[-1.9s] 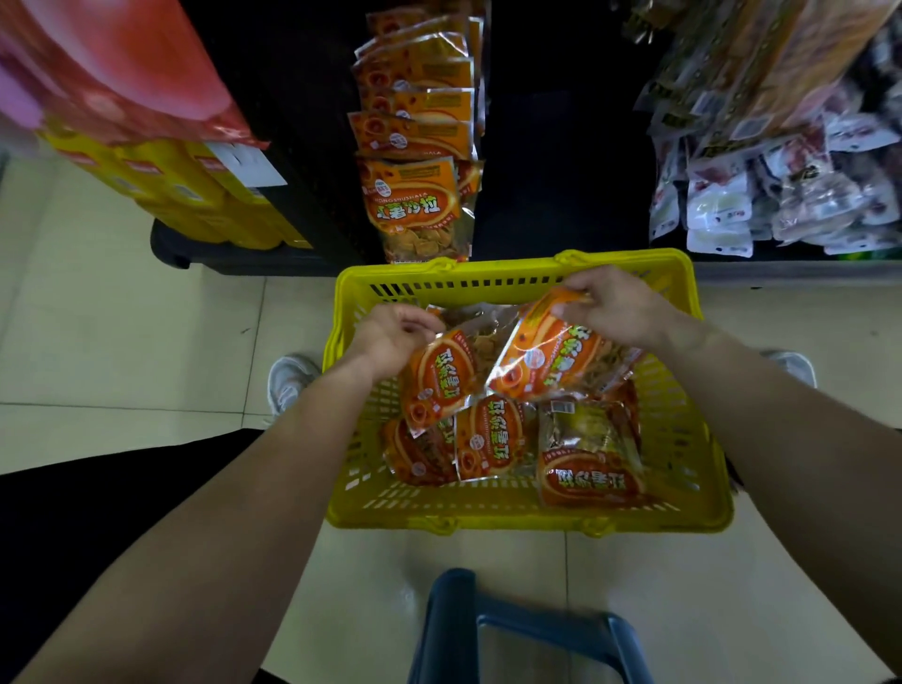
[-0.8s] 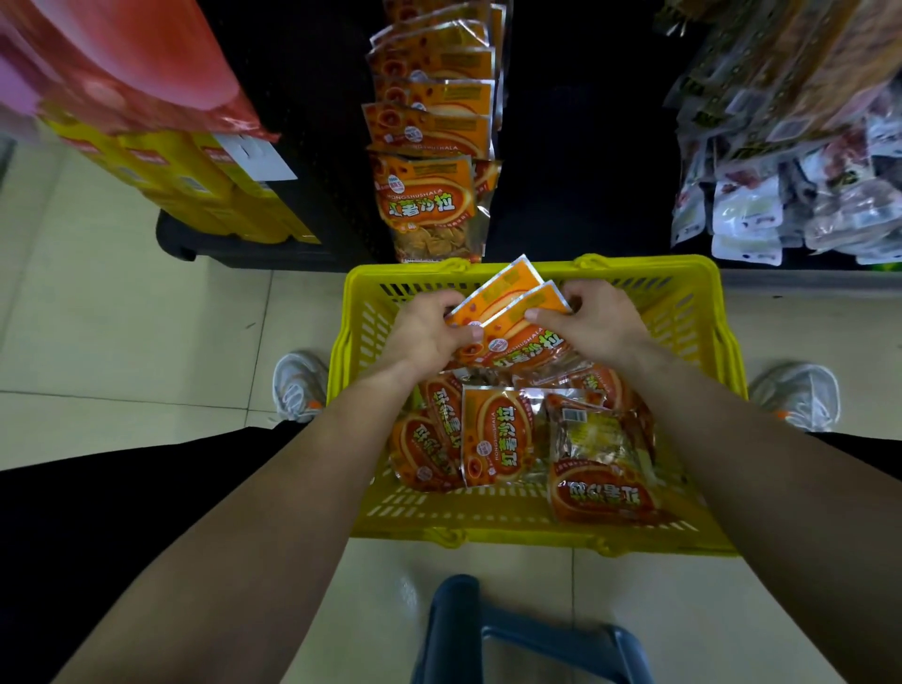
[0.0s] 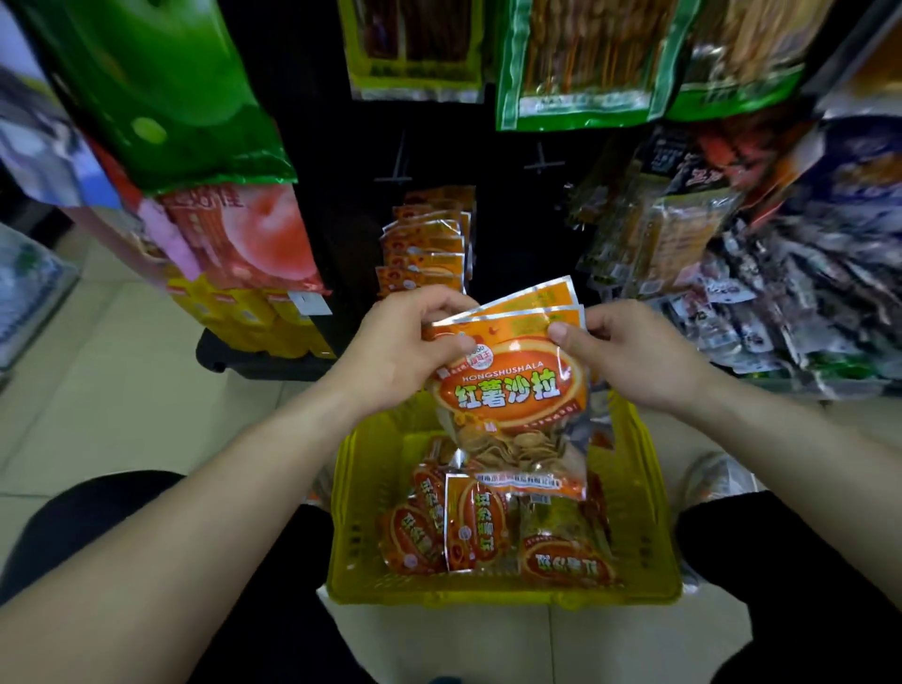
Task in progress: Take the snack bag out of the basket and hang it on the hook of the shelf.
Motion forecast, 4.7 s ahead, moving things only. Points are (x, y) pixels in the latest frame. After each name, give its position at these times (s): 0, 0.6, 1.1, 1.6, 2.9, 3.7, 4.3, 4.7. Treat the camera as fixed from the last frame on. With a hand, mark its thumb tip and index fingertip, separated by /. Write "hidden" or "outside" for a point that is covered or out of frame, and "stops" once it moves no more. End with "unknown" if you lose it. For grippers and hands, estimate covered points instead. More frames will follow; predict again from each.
orange snack bag: (510, 360) (506, 343) (504, 341) (506, 337) (517, 277) (506, 235) stops
orange snack bag: (513, 401) (509, 356) (506, 348) (507, 344) (519, 284) (507, 241) stops
left hand: (476, 341)/(482, 315) (466, 291)/(469, 261) (467, 283)/(475, 256) (470, 287)/(478, 260) (462, 297)/(458, 271) (532, 287)/(512, 264) (531, 285)/(506, 256) (536, 280)/(509, 245)
right hand: (550, 324)/(563, 366) (540, 295)/(547, 299) (540, 291)/(539, 301) (542, 294)/(542, 298) (545, 250)/(541, 241) (526, 222)/(518, 207) (528, 210)/(523, 190) (533, 208)/(529, 201)

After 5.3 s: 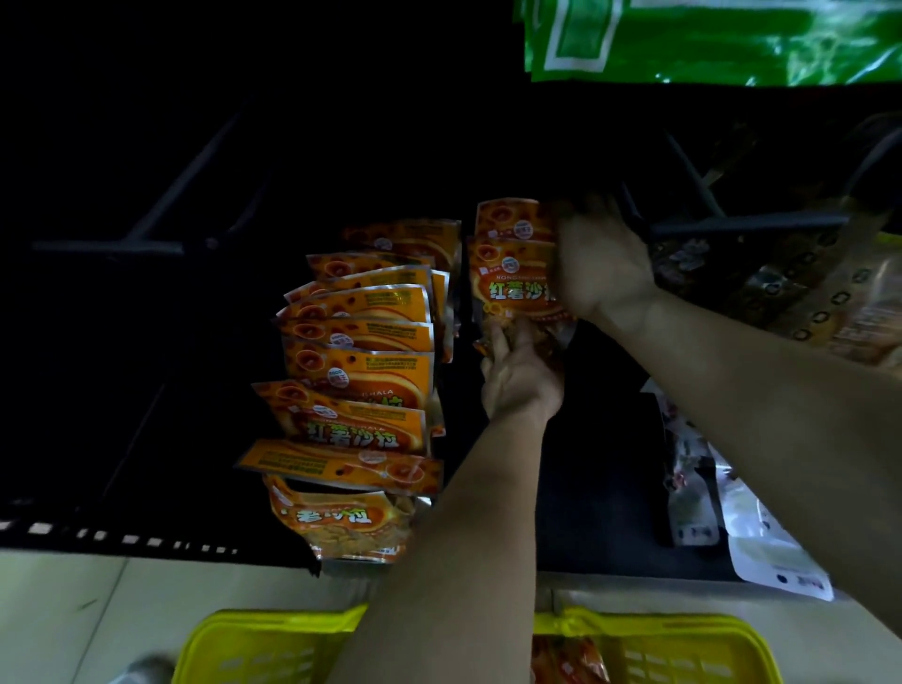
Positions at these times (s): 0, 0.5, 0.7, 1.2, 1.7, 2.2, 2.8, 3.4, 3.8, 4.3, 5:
orange snack bag: (513, 233) (535, 252) (535, 252) hidden hidden hidden hidden hidden hidden hidden hidden
left hand: (559, 360)/(521, 307) (585, 483)/(554, 400) (546, 662)/(524, 534) outside outside outside outside outside outside outside unknown
right hand: (562, 254)/(559, 214) (630, 385)/(615, 328) (670, 606)/(638, 515) outside outside outside outside/(584, 676) outside outside outside unknown

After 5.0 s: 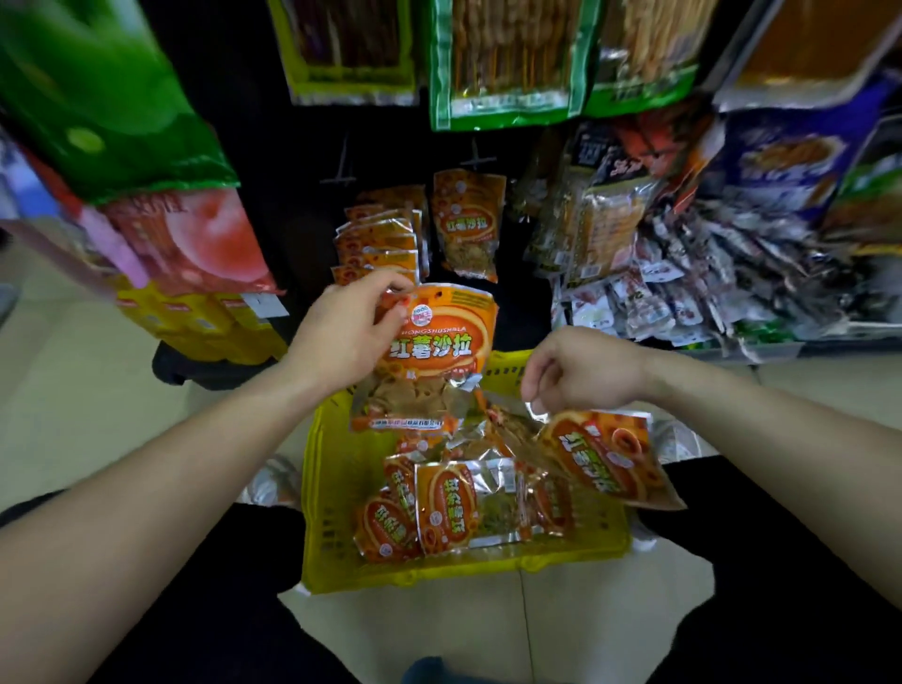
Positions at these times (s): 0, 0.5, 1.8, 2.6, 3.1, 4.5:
orange snack bag: (426, 358) (420, 317) (416, 347) (432, 354) (460, 359) (464, 354)
orange snack bag: (581, 448) (564, 403) (501, 323) (494, 355) (489, 356) (472, 348)
left hand: (407, 305)/(413, 285) (396, 298)/(399, 298) (436, 327)/(427, 332) (444, 311)/(452, 299) (463, 309)/(461, 298) (442, 295)/(443, 281)
right hand: (537, 408)/(528, 405) (534, 360)/(531, 351) (524, 303)/(518, 298) (495, 324)/(499, 311) (482, 323)/(501, 289) (514, 299)/(512, 297)

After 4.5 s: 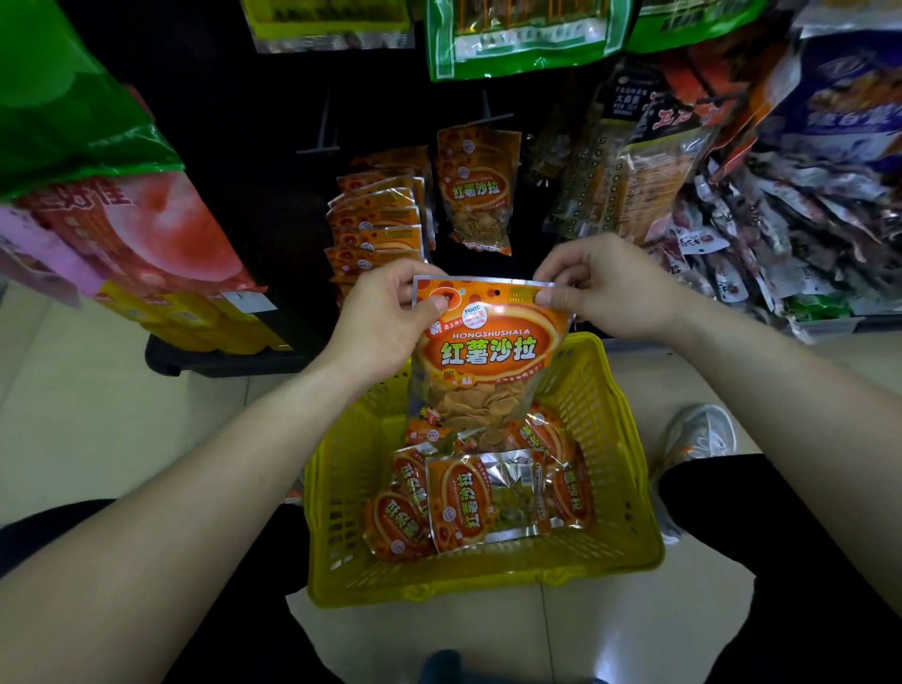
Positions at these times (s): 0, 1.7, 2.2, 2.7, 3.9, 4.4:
orange snack bag: (476, 362) (472, 191) (473, 190) (472, 192) (463, 178) (463, 178)
orange snack bag: (486, 358) (477, 199) stops
left hand: (449, 292)/(449, 277) (502, 254)/(485, 214) (505, 255)/(486, 215) (508, 251)/(486, 212) (508, 245)/(490, 204) (509, 242)/(486, 203)

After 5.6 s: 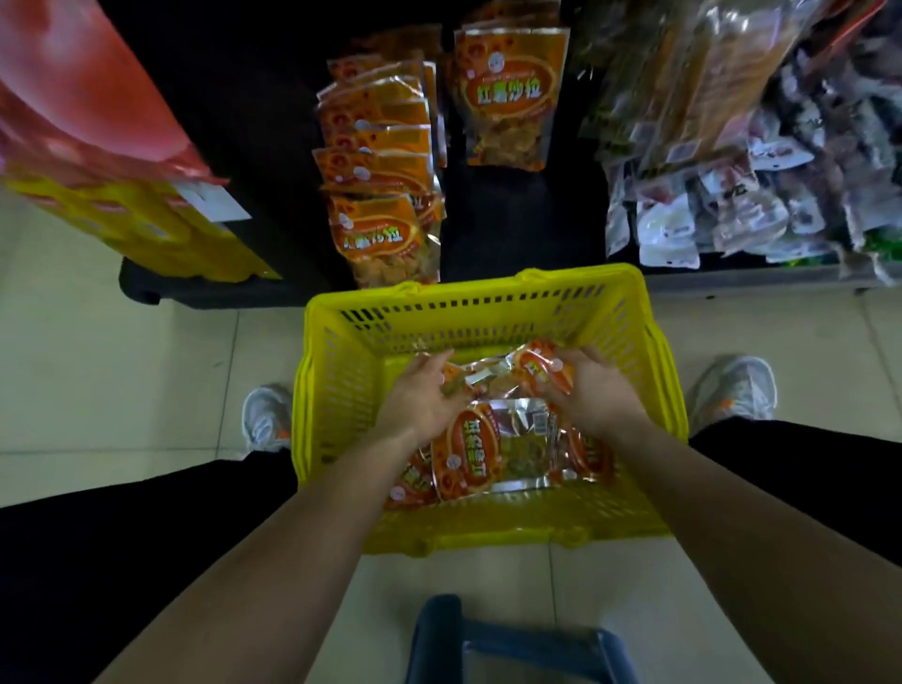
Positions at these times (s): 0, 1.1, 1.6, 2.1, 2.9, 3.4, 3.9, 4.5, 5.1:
orange snack bag: hidden (427, 436) (434, 431) (462, 381) (462, 210) (487, 162) (485, 166) (499, 169) (556, 147)
orange snack bag: (492, 447) (513, 404) (525, 404) (523, 333) (635, 85) (545, 60) (502, 94) (512, 100) (564, 100)
left hand: (470, 389)/(451, 346) (416, 402)/(416, 390) (408, 422)/(420, 411) (441, 349)/(440, 340) (377, 51)/(371, 70) (418, 16)/outside (423, 9)/(397, 0) (482, 91)/(470, 75) (457, 154)/(437, 117)
right hand: (537, 385)/(556, 352) (523, 376)/(523, 370) (536, 372)/(533, 363) (534, 304)/(528, 307) (630, 47)/(575, 44) (562, 70)/(549, 54) (578, 63)/(541, 97) (528, 140)/(528, 105) (597, 61)/(598, 53)

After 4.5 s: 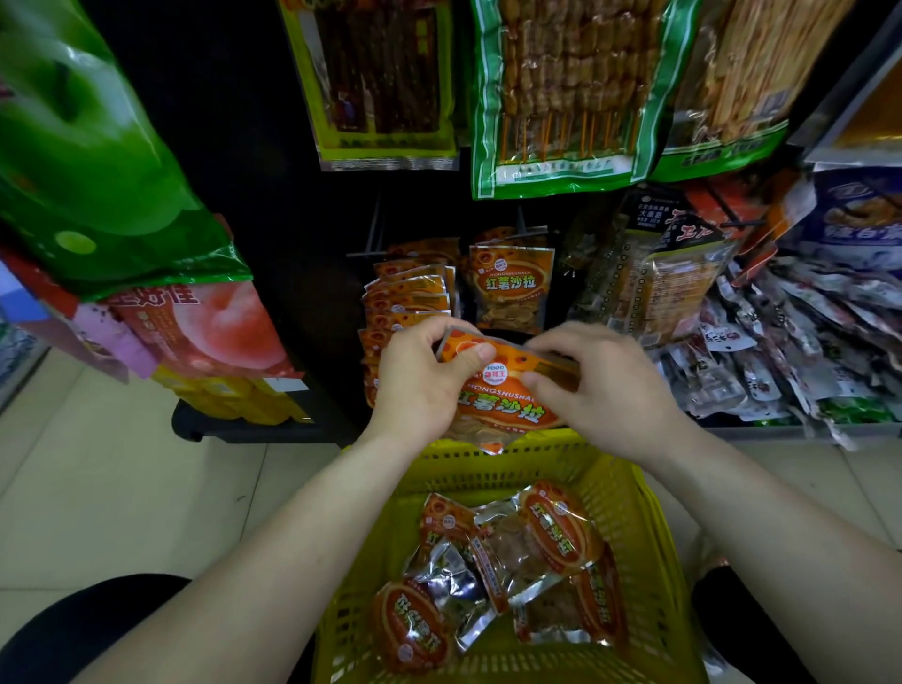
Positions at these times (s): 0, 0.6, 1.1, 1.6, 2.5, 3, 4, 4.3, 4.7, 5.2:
orange snack bag: (503, 392) (542, 371) (511, 328) (505, 309) (500, 304) (503, 305) (500, 329) stops
orange snack bag: (510, 381) (544, 364) (511, 323) (506, 306) (502, 298) (505, 299) hidden hidden hidden hidden
orange snack bag: (533, 543) (533, 543) (533, 543) (533, 543) (533, 543) (533, 543) (533, 543) (533, 543) (520, 557) (545, 545)
left hand: (491, 343)/(483, 339) (474, 372)/(460, 345) (513, 375)/(502, 355) (528, 351)/(503, 318) (508, 356)/(492, 322) (509, 365)/(493, 332) (461, 552)/(451, 509) (459, 545)/(451, 507) (464, 528)/(439, 491) (453, 531)/(447, 515)
right hand: (522, 376)/(521, 351) (565, 324)/(566, 317) (521, 291)/(520, 284) (512, 277)/(514, 268) (513, 320)/(529, 286) (517, 328)/(530, 300) (566, 548)/(573, 511) (549, 534)/(570, 500) (548, 513)/(555, 505) (550, 495)/(547, 487)

